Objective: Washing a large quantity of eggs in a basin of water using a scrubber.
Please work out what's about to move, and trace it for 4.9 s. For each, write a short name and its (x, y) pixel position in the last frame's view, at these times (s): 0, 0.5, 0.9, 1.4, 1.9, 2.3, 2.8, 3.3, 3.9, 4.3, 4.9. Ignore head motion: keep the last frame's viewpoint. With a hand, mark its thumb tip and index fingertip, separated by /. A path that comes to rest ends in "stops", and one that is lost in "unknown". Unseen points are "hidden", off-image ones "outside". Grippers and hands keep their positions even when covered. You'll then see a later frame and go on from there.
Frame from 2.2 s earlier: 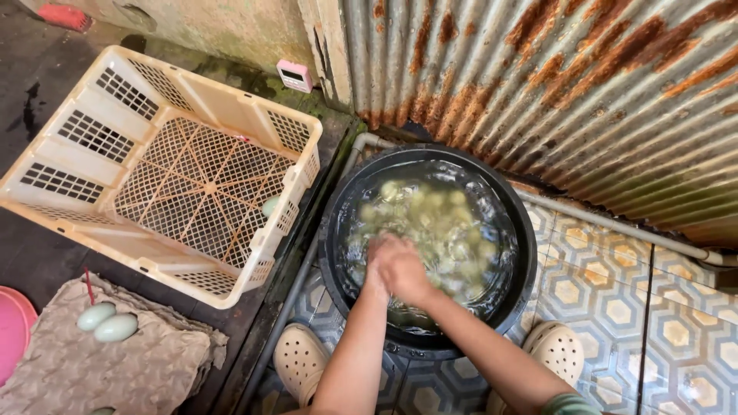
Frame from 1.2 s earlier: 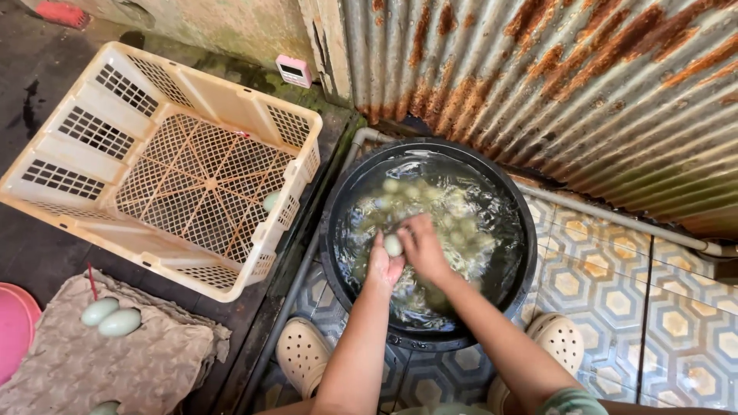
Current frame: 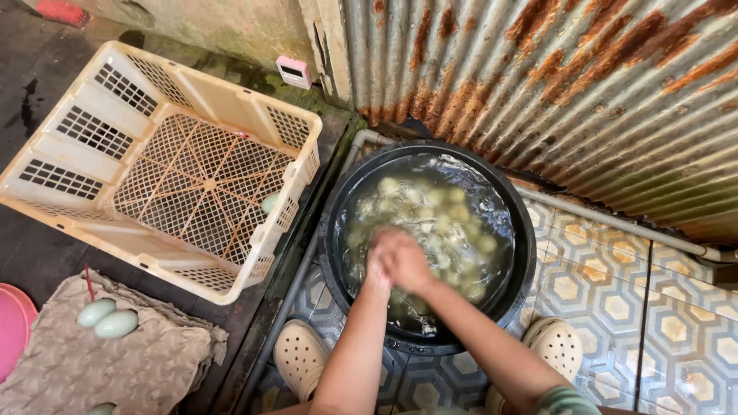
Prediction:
right hand: (385, 245)/(381, 241) (394, 244)/(394, 236) (386, 243)/(379, 239) (387, 242)/(381, 235) (399, 235)/(403, 229) (388, 239)/(384, 234) (389, 240)/(386, 235) (390, 239)/(385, 238) (420, 229)/(426, 224) (393, 244)/(388, 235) (392, 237)/(395, 236)

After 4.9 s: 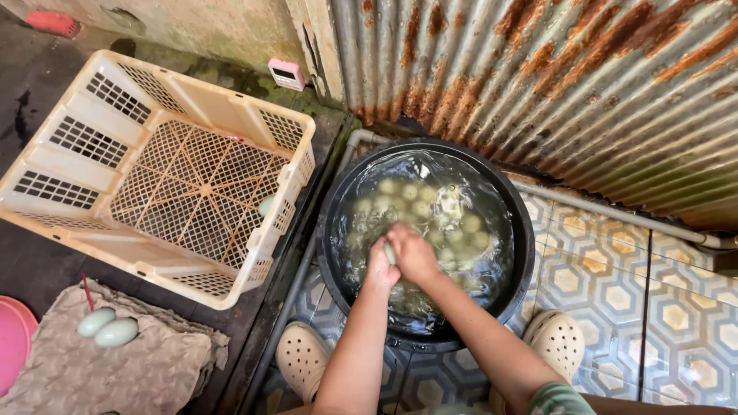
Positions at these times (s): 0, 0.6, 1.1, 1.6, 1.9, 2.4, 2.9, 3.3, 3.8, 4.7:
right hand: (388, 237)/(391, 235) (389, 235)/(386, 234) (381, 245)/(376, 240) (386, 244)/(381, 239) (412, 228)/(416, 219) (383, 245)/(380, 243) (385, 243)/(380, 244) (413, 231)/(416, 222) (389, 240)/(380, 245) (409, 225)/(413, 220)

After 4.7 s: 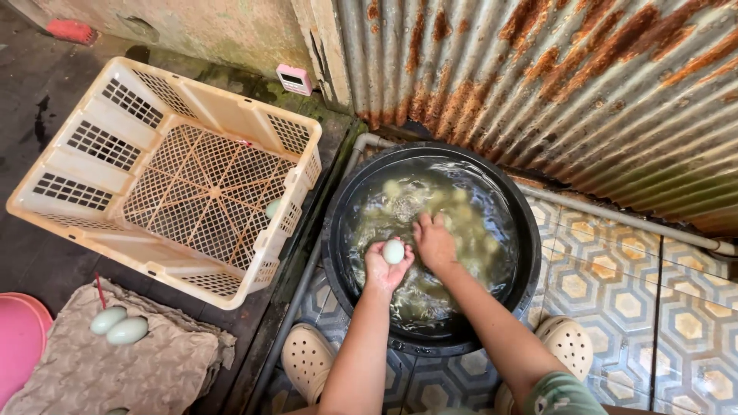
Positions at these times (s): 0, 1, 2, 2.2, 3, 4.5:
right hand: (413, 225)/(418, 221) (388, 246)/(381, 243) (387, 248)/(379, 246) (385, 246)/(377, 246) (379, 249)/(376, 245) (431, 228)/(438, 218)

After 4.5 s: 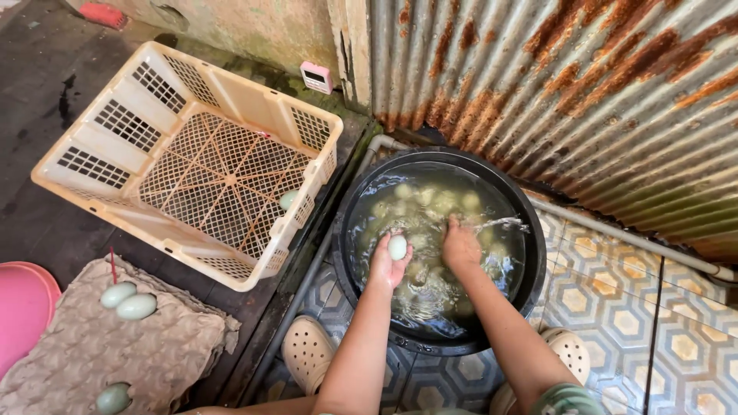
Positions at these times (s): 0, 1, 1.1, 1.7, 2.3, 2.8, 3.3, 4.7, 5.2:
pale blue-green egg: (397, 247) (275, 155) (286, 167) (298, 184) stops
dark wire scrubber: hidden (317, 166) (314, 165) (333, 170) (444, 224) hidden hidden hidden hidden
left hand: (388, 233)/(398, 232) (289, 160)/(288, 148) (296, 172)/(289, 152) (300, 189)/(303, 177) (396, 216)/(397, 197) (396, 220)/(390, 206) (397, 238)/(410, 236) stops
right hand: (440, 229)/(447, 221) (307, 169)/(307, 163) (302, 167)/(303, 160) (322, 171)/(322, 162) (432, 223)/(434, 217) (439, 241)/(445, 235) (400, 243)/(395, 237) (395, 243)/(392, 237) (400, 247)/(399, 240)

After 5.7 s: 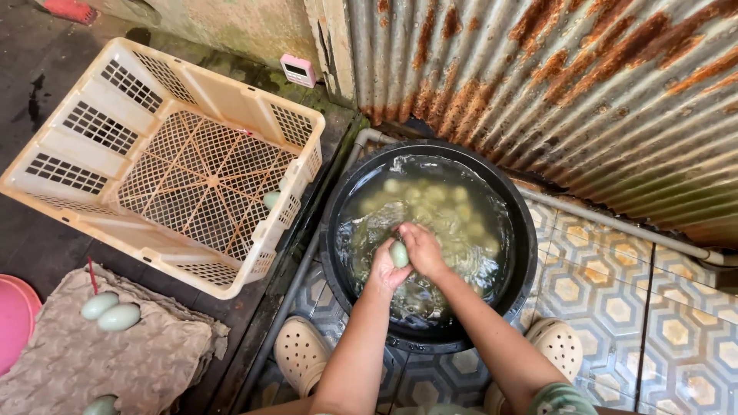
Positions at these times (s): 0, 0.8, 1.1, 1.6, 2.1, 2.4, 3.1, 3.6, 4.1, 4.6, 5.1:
right hand: (394, 235)/(389, 238) (395, 237)/(396, 237) (414, 231)/(419, 224) (391, 239)/(387, 237) (419, 232)/(426, 227) (390, 253)/(386, 242) (392, 239)/(386, 241) (387, 243)/(385, 240) (392, 249)/(388, 239) (390, 243)/(384, 244) (393, 238)/(395, 234)

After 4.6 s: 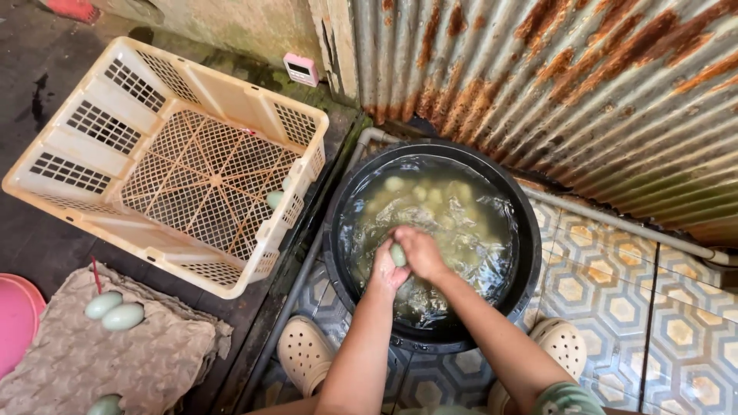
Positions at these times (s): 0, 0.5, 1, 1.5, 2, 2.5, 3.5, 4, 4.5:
pale green egg: (398, 254) (396, 254) (397, 252) (398, 249) (398, 247) (395, 252) (391, 234) (264, 221) (108, 286)
left hand: (390, 236)/(401, 232) (391, 233)/(403, 234) (391, 233)/(407, 230) (390, 234)/(401, 230) (390, 232)/(399, 233) (389, 229)/(402, 227) (403, 245)/(399, 232) (279, 225)/(282, 227) (119, 291)/(108, 276)
right hand: (392, 243)/(386, 244) (395, 238)/(397, 233) (393, 243)/(389, 236) (388, 243)/(386, 238) (412, 226)/(417, 222) (394, 238)/(389, 234) (410, 236)/(412, 232) (360, 252)/(361, 241) (269, 270)/(267, 255)

